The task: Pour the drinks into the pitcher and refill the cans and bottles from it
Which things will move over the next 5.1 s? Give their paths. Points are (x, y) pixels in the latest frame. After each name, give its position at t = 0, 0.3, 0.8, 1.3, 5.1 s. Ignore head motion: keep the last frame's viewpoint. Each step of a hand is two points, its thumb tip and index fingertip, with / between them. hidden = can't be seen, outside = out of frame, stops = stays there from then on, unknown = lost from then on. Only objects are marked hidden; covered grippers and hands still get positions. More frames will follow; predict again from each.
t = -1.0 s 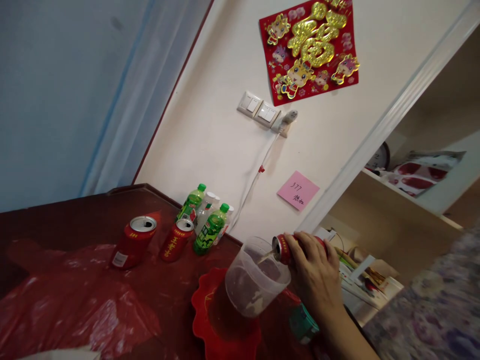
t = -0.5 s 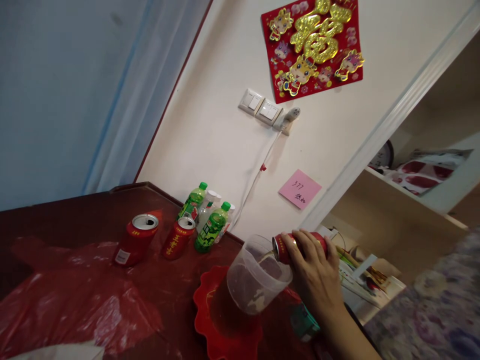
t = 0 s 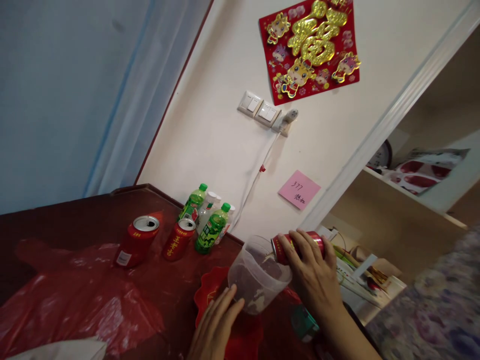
red can with yellow lettering: (297, 248) (295, 247) (289, 246) (287, 246) hidden
right hand: (291, 256)/(280, 236) (288, 256)/(275, 238) (281, 263)/(265, 247) (281, 263)/(265, 247) (336, 348)/(347, 322)

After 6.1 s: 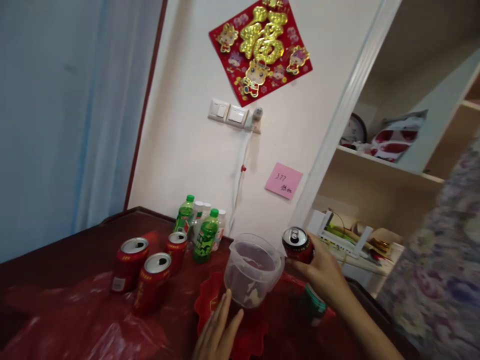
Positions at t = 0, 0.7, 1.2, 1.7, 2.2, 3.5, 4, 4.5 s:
dark red can with black rim: (299, 247) (278, 239) (274, 242) (274, 242) (273, 242) (271, 241) (271, 240) (273, 238)
right hand: (290, 257)/(294, 232) (282, 246)/(274, 224) (281, 243)/(271, 227) (279, 244)/(269, 227) (279, 244)/(267, 227) (271, 253)/(253, 240) (275, 249)/(258, 234) (274, 249)/(259, 232)

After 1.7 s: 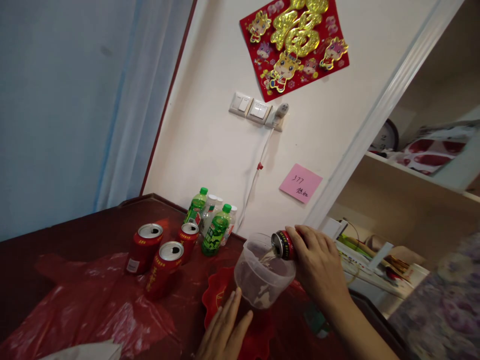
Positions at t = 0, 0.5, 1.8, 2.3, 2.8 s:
right hand: (296, 248)/(287, 229) (296, 248)/(284, 228) (287, 256)/(270, 240) (292, 253)/(275, 235) (290, 252)/(277, 233)

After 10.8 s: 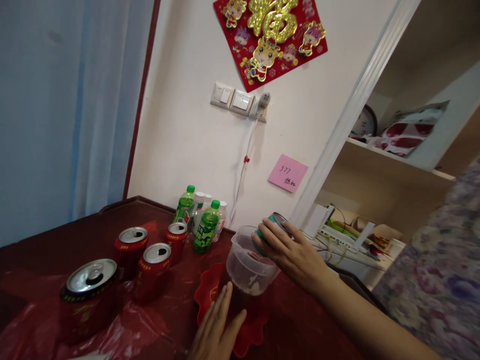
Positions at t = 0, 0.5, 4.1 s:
left hand: (239, 357)/(246, 310) (239, 353)/(245, 311) (319, 223)/(294, 290)
right hand: (269, 248)/(254, 236) (269, 248)/(255, 236) outside/(412, 324)

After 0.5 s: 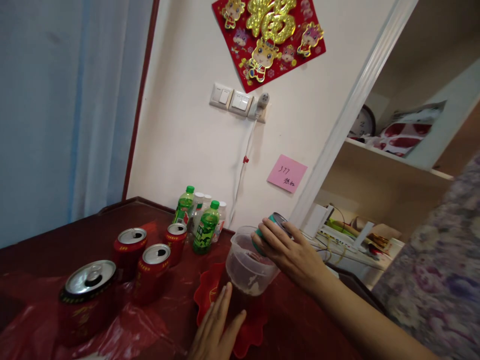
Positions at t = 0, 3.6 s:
left hand: (238, 353)/(245, 311) (317, 223)/(292, 290)
right hand: (268, 248)/(254, 236) outside/(410, 323)

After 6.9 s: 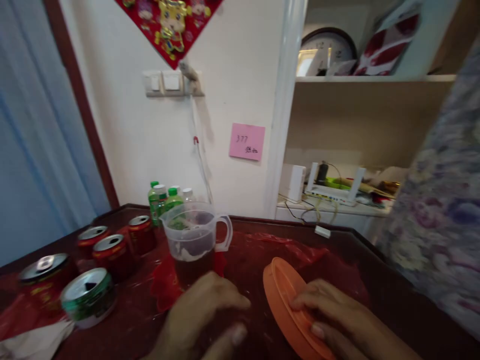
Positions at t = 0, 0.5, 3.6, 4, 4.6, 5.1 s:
orange pitcher lid: (297, 310) (206, 222) (175, 217) (181, 222) (182, 224) (175, 225)
left hand: (243, 326)/(249, 311) (139, 235)/(147, 223) (184, 281)/(172, 221) unknown
right hand: (313, 325)/(291, 307) (223, 223)/(206, 222) (181, 213)/(173, 215) (184, 215)/(179, 218) (181, 219)/(182, 223) (171, 222)/(177, 226)

